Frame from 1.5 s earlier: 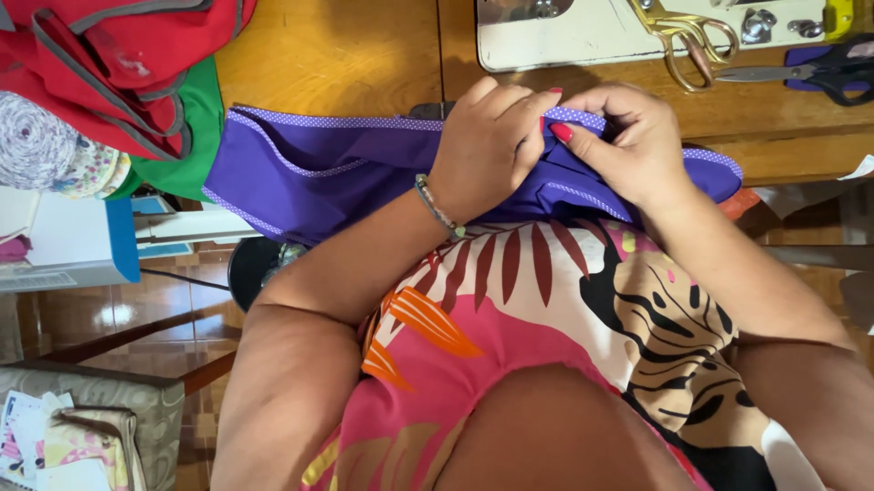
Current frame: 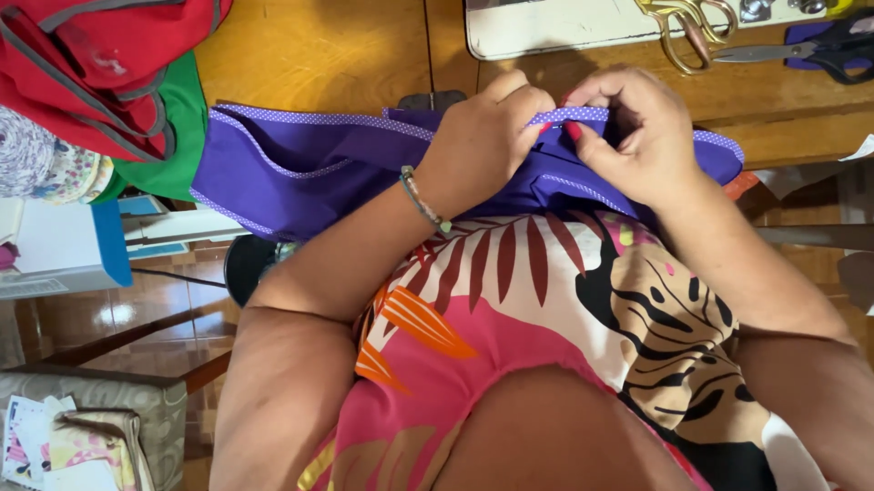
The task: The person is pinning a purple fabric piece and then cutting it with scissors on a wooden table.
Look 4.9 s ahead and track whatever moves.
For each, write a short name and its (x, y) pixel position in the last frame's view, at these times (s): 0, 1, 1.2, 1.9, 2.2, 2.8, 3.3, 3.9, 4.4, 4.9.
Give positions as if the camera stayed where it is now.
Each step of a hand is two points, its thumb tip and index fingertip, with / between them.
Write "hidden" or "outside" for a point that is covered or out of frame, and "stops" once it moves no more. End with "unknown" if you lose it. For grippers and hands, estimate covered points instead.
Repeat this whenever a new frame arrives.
purple fabric with polka-dot trim: (526, 184) (521, 185) (522, 184) (514, 176) (513, 172) (501, 171) (501, 166) (502, 170) stops
left hand: (538, 124)/(544, 115) (539, 132)/(549, 127) (538, 131)/(548, 128) (528, 113)/(533, 116) (528, 110)/(532, 114) (537, 113)/(527, 110) (533, 93)/(526, 102) (545, 97)/(548, 98) (532, 107)/(537, 118) (528, 111)/(546, 118)
right hand: (577, 122)/(579, 100) (563, 135)/(570, 111) (555, 142)/(563, 113) (565, 120)/(562, 104) (564, 118)/(558, 98) (564, 102)/(559, 90) (561, 108)/(561, 87) (564, 107)/(562, 96) (550, 101)/(564, 97) (558, 101)/(567, 104)

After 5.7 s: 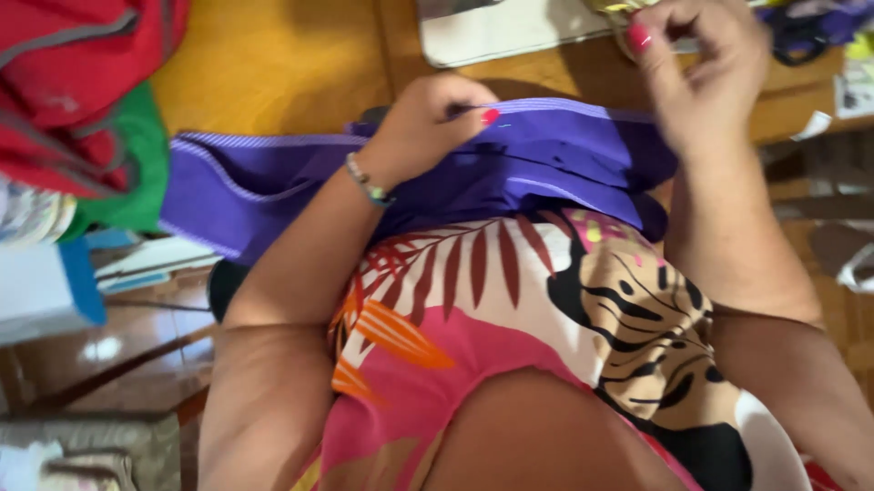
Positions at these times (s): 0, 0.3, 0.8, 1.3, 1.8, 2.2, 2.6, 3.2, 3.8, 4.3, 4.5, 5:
purple fabric with polka-dot trim: (471, 170) (475, 167) (450, 178) (431, 180) (436, 182) stops
black-handled scissors: (781, 27) (781, 27) (747, 36) (761, 87) (535, 133) (542, 130) (550, 128) (556, 125) (732, 107) (749, 74) (757, 59) (777, 21)
left hand: (487, 118)/(497, 119) (495, 119)/(496, 126) (488, 117)/(494, 129) (475, 116)/(494, 117) (481, 122)/(500, 116) (475, 128)/(501, 120) (484, 128)/(503, 121) (483, 125)/(502, 121) (483, 123)/(505, 124) (473, 119)/(461, 134) (460, 120)/(456, 132) (464, 127)/(451, 140)
right hand: (648, 19)/(654, 40) (844, 28)/(822, 18) (820, 54)/outside (777, 129)/(800, 86) (591, 177)/(605, 107) (586, 170)/(593, 109) (589, 170)/(598, 109) (587, 161)/(590, 107) (734, 112)/(719, 97) unknown

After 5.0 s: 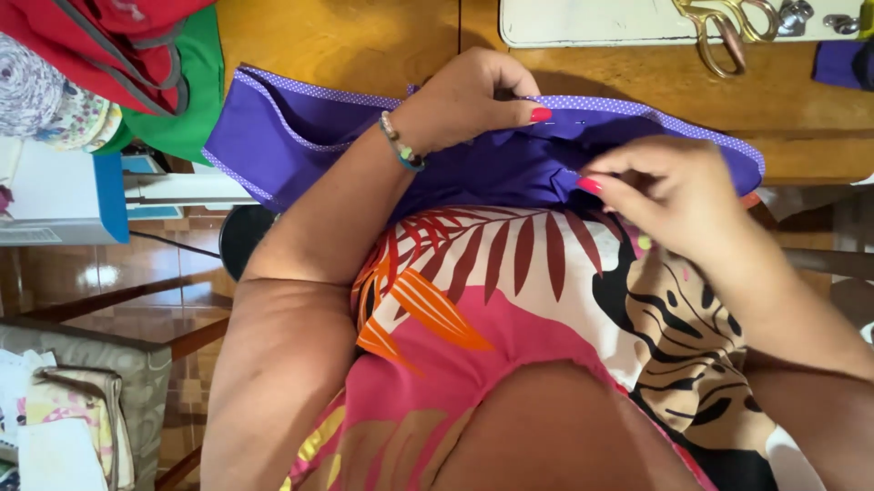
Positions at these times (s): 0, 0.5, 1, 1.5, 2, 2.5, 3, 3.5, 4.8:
purple fabric with polka-dot trim: (498, 166) (502, 169) (507, 169) (516, 170) (519, 169) (517, 166) (519, 160) (498, 165) (510, 170)
small sewing pin: (563, 124) (563, 124) (563, 124) (563, 124) (563, 124) (563, 124) (563, 124) (547, 134) (558, 175)
left hand: (540, 112)/(524, 123) (530, 121)/(531, 127) (545, 111)/(548, 116) (551, 118)/(542, 129) (546, 121)/(546, 127) (543, 112)/(558, 112) (553, 101)/(547, 112) (554, 101)/(554, 108) (556, 120)/(525, 126)
right hand: (595, 182)/(594, 171) (580, 122)/(584, 113) (584, 109)/(592, 113) (589, 124)/(599, 106) (594, 127)/(602, 109) (596, 117)/(601, 114) (608, 99)/(623, 67) (541, 139)/(564, 151) (568, 165)/(581, 178)

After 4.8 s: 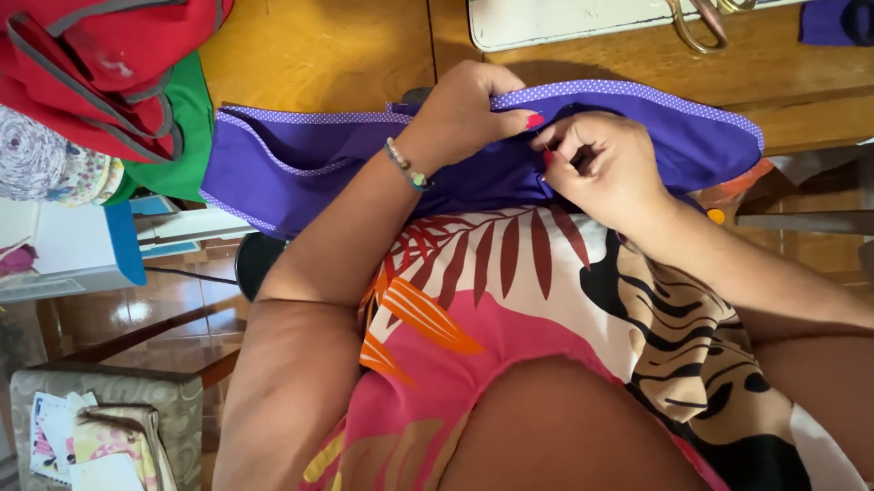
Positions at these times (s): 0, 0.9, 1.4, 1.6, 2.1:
small sewing pin: (544, 172) (537, 147) (540, 137) (540, 135) (540, 126)
left hand: (535, 117)/(504, 127) (533, 119)/(527, 129) (528, 112)/(500, 127) (532, 111)/(519, 123) (527, 118)/(531, 128)
right hand: (552, 161)/(565, 172) (537, 138)/(552, 155) (536, 141)/(550, 157) (536, 138)/(547, 153) (537, 134)/(544, 141)

